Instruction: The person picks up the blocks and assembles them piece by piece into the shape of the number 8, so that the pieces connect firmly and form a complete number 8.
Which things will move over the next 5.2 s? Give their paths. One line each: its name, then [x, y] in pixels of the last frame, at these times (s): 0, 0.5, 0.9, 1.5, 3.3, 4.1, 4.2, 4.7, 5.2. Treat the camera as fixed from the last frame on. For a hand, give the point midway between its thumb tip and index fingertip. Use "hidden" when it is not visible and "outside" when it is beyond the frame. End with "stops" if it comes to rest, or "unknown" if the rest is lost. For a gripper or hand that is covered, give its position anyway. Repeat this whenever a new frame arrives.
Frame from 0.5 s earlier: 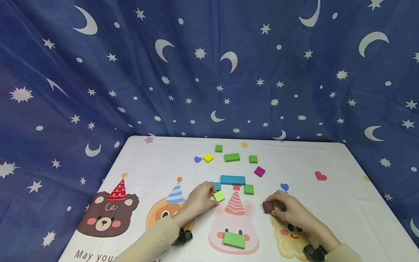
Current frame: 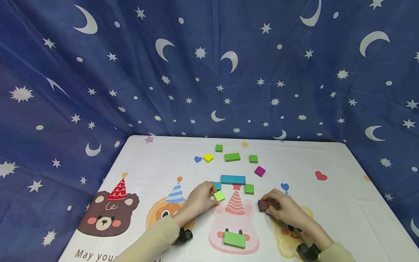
dark brown square block: [263, 205] [257, 204] [252, 202] [248, 201] [247, 199] [246, 198] [246, 198] [247, 198] hidden
right hand: [262, 205] [255, 204] [251, 202] [247, 202] stops

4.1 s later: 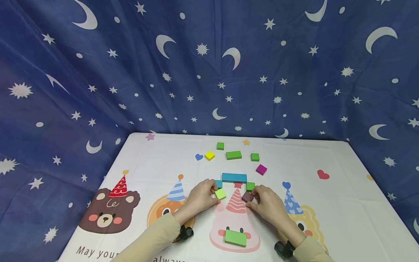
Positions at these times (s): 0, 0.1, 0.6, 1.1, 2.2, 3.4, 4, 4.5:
left hand: [218, 196] [218, 197] [216, 197] [217, 200] [228, 224] [231, 238] [230, 238] [228, 231]

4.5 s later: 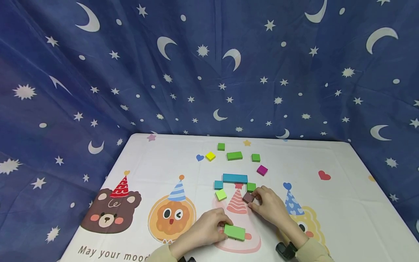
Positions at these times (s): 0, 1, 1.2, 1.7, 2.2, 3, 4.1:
green rectangular block: [234, 232] [233, 213] [234, 210] [234, 204] stops
left hand: [229, 231] [227, 212] [228, 210] [228, 203] stops

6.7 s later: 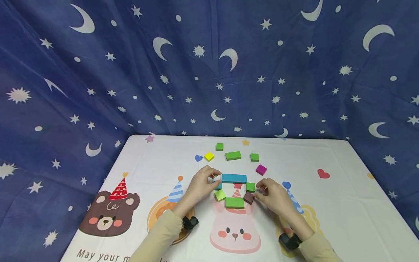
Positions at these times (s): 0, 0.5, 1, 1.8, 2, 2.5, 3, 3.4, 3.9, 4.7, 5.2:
right hand: [255, 191] [259, 184] [265, 175] [265, 169] [264, 170] [263, 170] [263, 171] [264, 171] [264, 170] [261, 168] [257, 167]

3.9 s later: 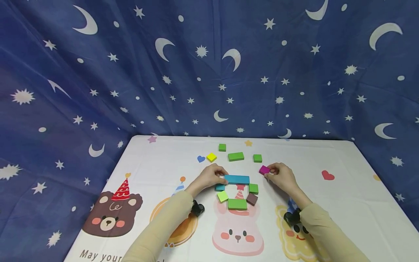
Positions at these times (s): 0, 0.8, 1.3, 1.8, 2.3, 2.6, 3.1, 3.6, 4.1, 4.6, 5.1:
magenta square block: [264, 170] [262, 169] [258, 168] [254, 169] [252, 171] stops
left hand: [227, 179] [227, 179] [227, 179] [227, 179] [227, 179] [227, 179] [227, 179] [227, 179] [226, 179] [226, 175] [218, 169]
right hand: [267, 171] [264, 169] [260, 169] [256, 169] [255, 171] stops

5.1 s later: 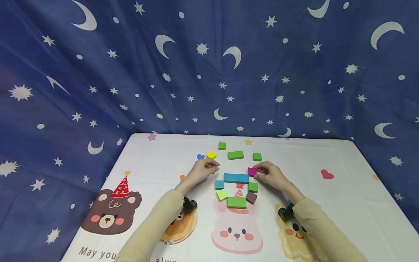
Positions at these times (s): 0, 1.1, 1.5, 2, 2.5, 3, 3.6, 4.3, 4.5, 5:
left hand: [218, 167] [204, 151] [203, 150] [206, 151] [209, 152] [210, 154] [210, 155] [210, 156] stops

